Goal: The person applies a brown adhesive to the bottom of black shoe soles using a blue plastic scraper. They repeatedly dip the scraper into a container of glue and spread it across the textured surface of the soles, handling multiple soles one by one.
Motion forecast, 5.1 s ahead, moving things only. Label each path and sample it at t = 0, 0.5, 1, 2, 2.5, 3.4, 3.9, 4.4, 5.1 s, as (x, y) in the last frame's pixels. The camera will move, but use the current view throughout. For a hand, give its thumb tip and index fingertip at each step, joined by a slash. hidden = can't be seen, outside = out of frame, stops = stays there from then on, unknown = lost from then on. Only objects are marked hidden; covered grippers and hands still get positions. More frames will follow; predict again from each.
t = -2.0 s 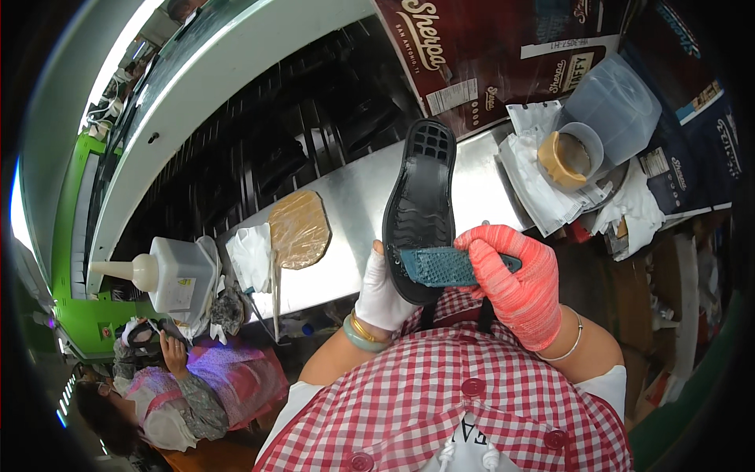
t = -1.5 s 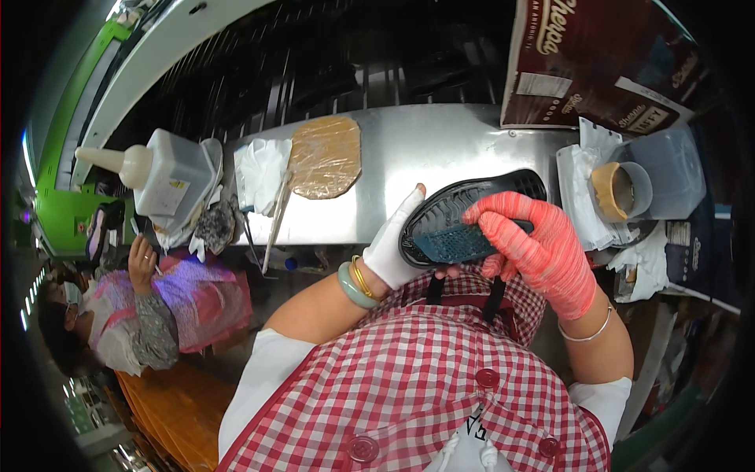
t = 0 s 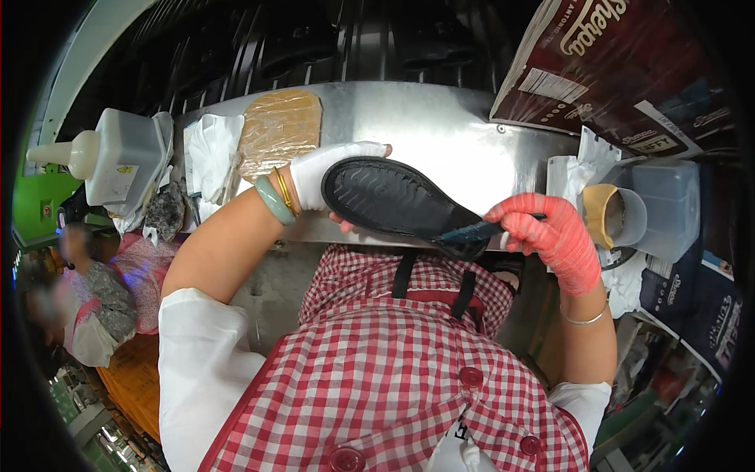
black shoe sole: (403, 206) (410, 220) (360, 138) hidden hidden hidden hidden hidden hidden
blue plastic scraper brush: (474, 232) (421, 246) (554, 189) (451, 134) (451, 133) (437, 135) (466, 140) (692, 270) (709, 223)
left hand: (381, 146)/(385, 203) (393, 167)/(401, 220) (190, 220)/(326, 161) unknown
right hand: (509, 217)/(496, 218) (444, 307)/(439, 279) (556, 250)/(574, 224) (450, 186)/(439, 151) (443, 186)/(434, 164) (440, 190)/(434, 161) (459, 195)/(457, 169) (657, 270)/(676, 264) (680, 225)/(694, 211)

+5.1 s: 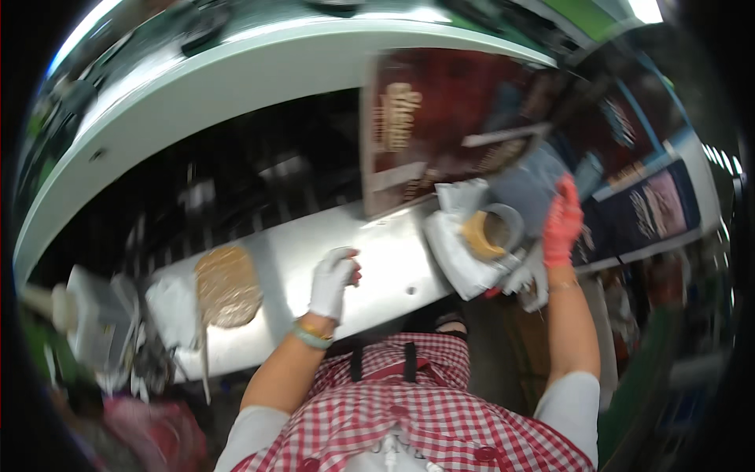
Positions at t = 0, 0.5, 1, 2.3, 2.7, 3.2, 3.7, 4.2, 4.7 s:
blue plastic scraper brush: (584, 173) (588, 188) (590, 181) (369, 283) stops
brown tape-wrapped pad: (228, 287) (228, 287) (260, 259) stops
thin glue-tipped stick: (204, 358) (222, 313) (262, 318) (319, 310) (325, 325) (332, 328) (357, 290) (350, 304) (339, 311)
left hand: (352, 263)/(358, 255) (228, 310)/(224, 298) (256, 341)/(253, 332) (289, 314)/(283, 291) (292, 328)/(291, 323) (295, 344)/(297, 338) (344, 341)/(341, 337) (307, 308)/(311, 300) (302, 316)/(303, 312)
right hand: (559, 197)/(564, 178) (566, 201)/(571, 185) (563, 198)/(569, 181) (358, 333)/(351, 312) (365, 331)/(356, 310) (366, 343)/(363, 328) (382, 325)/(381, 309) (383, 327)/(388, 312) (376, 334)/(379, 319)

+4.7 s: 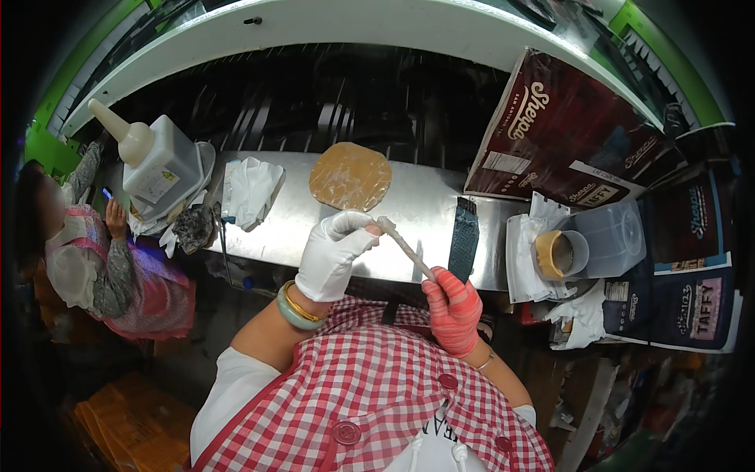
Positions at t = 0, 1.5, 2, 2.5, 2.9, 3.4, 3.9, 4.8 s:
thin glue-tipped stick: (406, 248) (412, 258) (419, 252) (411, 255) (423, 251) (415, 252) (434, 249) (423, 252)
left hand: (376, 232)/(378, 230) (391, 248)/(394, 244) (399, 244)/(399, 235) (391, 249)/(391, 246) (370, 236)/(372, 233) (386, 232)/(386, 229) (365, 210)/(372, 208) (337, 198)/(327, 199)
right hand: (426, 286)/(436, 272) (426, 289)/(435, 275) (427, 288)/(435, 275) (428, 286)/(438, 273) (438, 282)/(449, 269) (431, 283)/(443, 270) (441, 282)/(449, 270) (438, 285)/(445, 274)

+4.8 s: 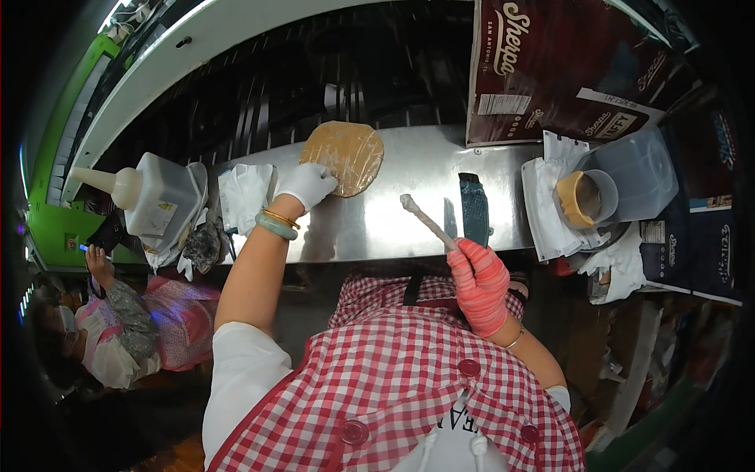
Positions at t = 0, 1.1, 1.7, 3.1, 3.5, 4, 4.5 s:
blue plastic scraper brush: (474, 210) (667, 272) (695, 319) (691, 194) (694, 150) (671, 133) (670, 133)
thin glue-tipped stick: (429, 223) (522, 194) hidden (575, 213) (580, 210) (579, 210) hidden
left hand: (334, 181)/(325, 185) (528, 208)/(525, 208) (551, 207)/(555, 201) (562, 218)/(562, 211) (557, 206)/(564, 206) (559, 201)/(561, 199) (582, 191)/(580, 189)
right hand: (452, 257)/(458, 243) (588, 324)/(613, 296) (607, 458)/(637, 437) (658, 223)/(670, 193) (660, 152)/(672, 140) (638, 141)/(651, 131) (639, 142)/(650, 132)

